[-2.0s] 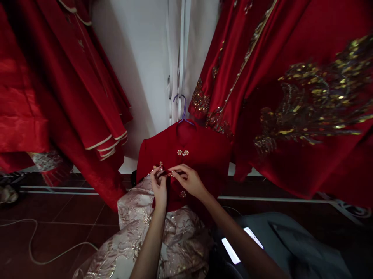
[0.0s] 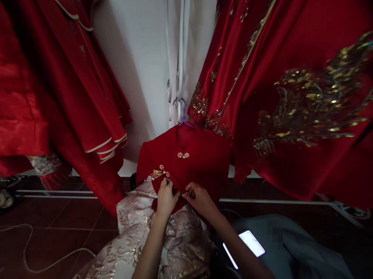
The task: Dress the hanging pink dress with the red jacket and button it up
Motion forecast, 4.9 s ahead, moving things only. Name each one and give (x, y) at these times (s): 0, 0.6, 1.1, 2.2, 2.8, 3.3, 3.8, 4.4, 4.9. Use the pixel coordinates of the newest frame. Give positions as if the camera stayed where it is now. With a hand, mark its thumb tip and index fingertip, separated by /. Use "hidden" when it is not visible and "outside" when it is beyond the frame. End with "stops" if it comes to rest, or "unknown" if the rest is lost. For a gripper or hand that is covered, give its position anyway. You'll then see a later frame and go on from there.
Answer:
left hand: (178, 193)/(178, 185) (176, 188)/(177, 186) (175, 185)/(174, 184) (170, 186)/(171, 185) (176, 188)/(173, 188) (176, 188)/(174, 189) (176, 187)/(175, 189) (176, 186)/(175, 188) (176, 184)/(173, 181)
right hand: (184, 195)/(186, 192) (183, 181)/(181, 176) (181, 180)/(179, 176) (184, 188)/(182, 182) (185, 187)/(184, 184) (184, 186)/(183, 184) (185, 187)/(183, 183) (182, 186)/(179, 183) (185, 186)/(182, 183)

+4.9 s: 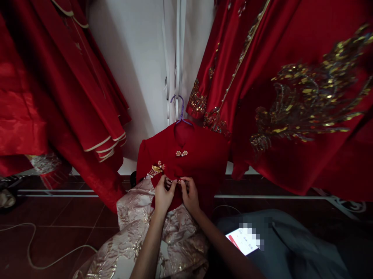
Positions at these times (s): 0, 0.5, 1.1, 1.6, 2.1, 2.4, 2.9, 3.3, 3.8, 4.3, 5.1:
red jacket with flower clasps: (182, 164) (182, 163) (182, 164) (184, 164) (184, 163) (183, 165) (180, 140) (166, 159) (148, 185) stops
pink brocade dress: (164, 240) (164, 240) (164, 240) (164, 240) (164, 240) (164, 240) (164, 240) (168, 218) (171, 216) stops
left hand: (175, 181)/(172, 178) (163, 164)/(164, 162) (168, 163)/(172, 161) (184, 156)/(182, 154) (183, 153)/(184, 154) (177, 150)/(177, 144) (145, 140)/(145, 138) unknown
right hand: (183, 183)/(181, 180) (187, 184)/(183, 184) (187, 185)/(184, 186) (187, 186)/(185, 187) (196, 180)/(192, 179) (189, 142)/(185, 137) (199, 143)/(210, 137) (213, 146)/(219, 147) (214, 137)/(214, 140) (230, 144)/(231, 149) (236, 138)/(235, 140)

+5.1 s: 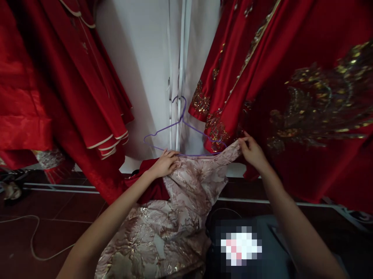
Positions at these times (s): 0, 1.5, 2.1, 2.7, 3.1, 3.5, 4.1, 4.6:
red jacket with flower clasps: (149, 186) (149, 186) (149, 186) (149, 186) (144, 181) (152, 179) (153, 167) (156, 167)
pink brocade dress: (169, 219) (168, 218) (169, 220) (169, 222) (166, 222) (170, 223) (173, 227) (170, 224)
left hand: (178, 165)/(180, 165) (148, 154)/(149, 156) (146, 153)/(146, 157) (146, 146)/(148, 147) (134, 162)/(134, 165) (165, 126)/(162, 132) (162, 137)/(158, 139) (171, 137)/(166, 145)
right hand: (239, 141)/(238, 143) (216, 131)/(217, 134) (217, 130)/(217, 134) (213, 134)/(214, 139) (212, 134)/(213, 139) (215, 137)/(219, 143) (211, 142)/(219, 148) (210, 136)/(219, 145)

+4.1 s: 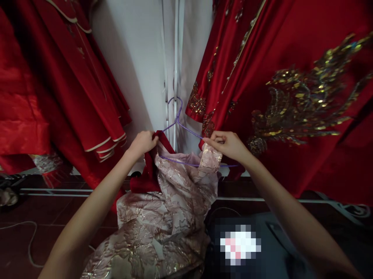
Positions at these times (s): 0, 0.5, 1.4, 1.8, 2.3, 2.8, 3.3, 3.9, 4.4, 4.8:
red jacket with flower clasps: (149, 167) (152, 166) (159, 153) (170, 148) (176, 147) (173, 145) (176, 152) stops
pink brocade dress: (167, 220) (165, 218) (159, 217) stops
left hand: (159, 137)/(155, 140) (167, 137)/(163, 145) (157, 141)/(153, 149) (165, 145)/(163, 149) (166, 146)/(163, 149) (161, 146)/(159, 146) (178, 164)/(178, 159) (178, 165)/(180, 163) (179, 164)/(182, 162) (178, 164)/(179, 165)
right hand: (206, 141)/(213, 147) (205, 135)/(213, 144) (183, 149)/(181, 144) (228, 131)/(225, 127) (207, 140)/(208, 143) (192, 152)/(198, 150) (181, 160)/(182, 158) (183, 162)/(179, 158) stops

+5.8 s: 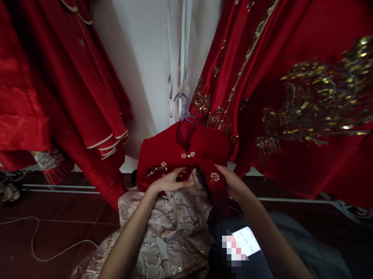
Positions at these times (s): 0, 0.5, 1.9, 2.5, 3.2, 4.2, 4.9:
left hand: (191, 187)/(190, 171) (176, 174)/(177, 173) (164, 172)/(160, 166) (162, 167)/(160, 164) (161, 170)/(160, 166) (163, 183)/(161, 181) (171, 186)/(166, 181)
right hand: (211, 167)/(204, 169) (196, 174)/(193, 175) (171, 175)/(174, 168) (166, 164)/(166, 157) (166, 165)/(166, 159) (185, 189)/(190, 188) (177, 181)/(180, 179)

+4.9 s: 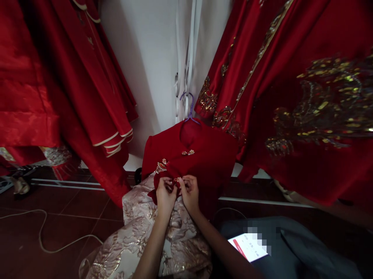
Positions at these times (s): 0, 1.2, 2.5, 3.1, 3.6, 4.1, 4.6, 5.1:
left hand: (175, 186)/(171, 180) (176, 187)/(175, 184) (177, 186)/(175, 184) (167, 172)/(169, 173) (166, 164)/(168, 163) unknown
right hand: (182, 180)/(184, 179) (180, 183)/(181, 182) (183, 183)/(185, 180) (187, 185)/(187, 180) (187, 186)/(187, 180) (187, 186)/(187, 180) (187, 187)/(188, 181) (205, 166)/(206, 162)

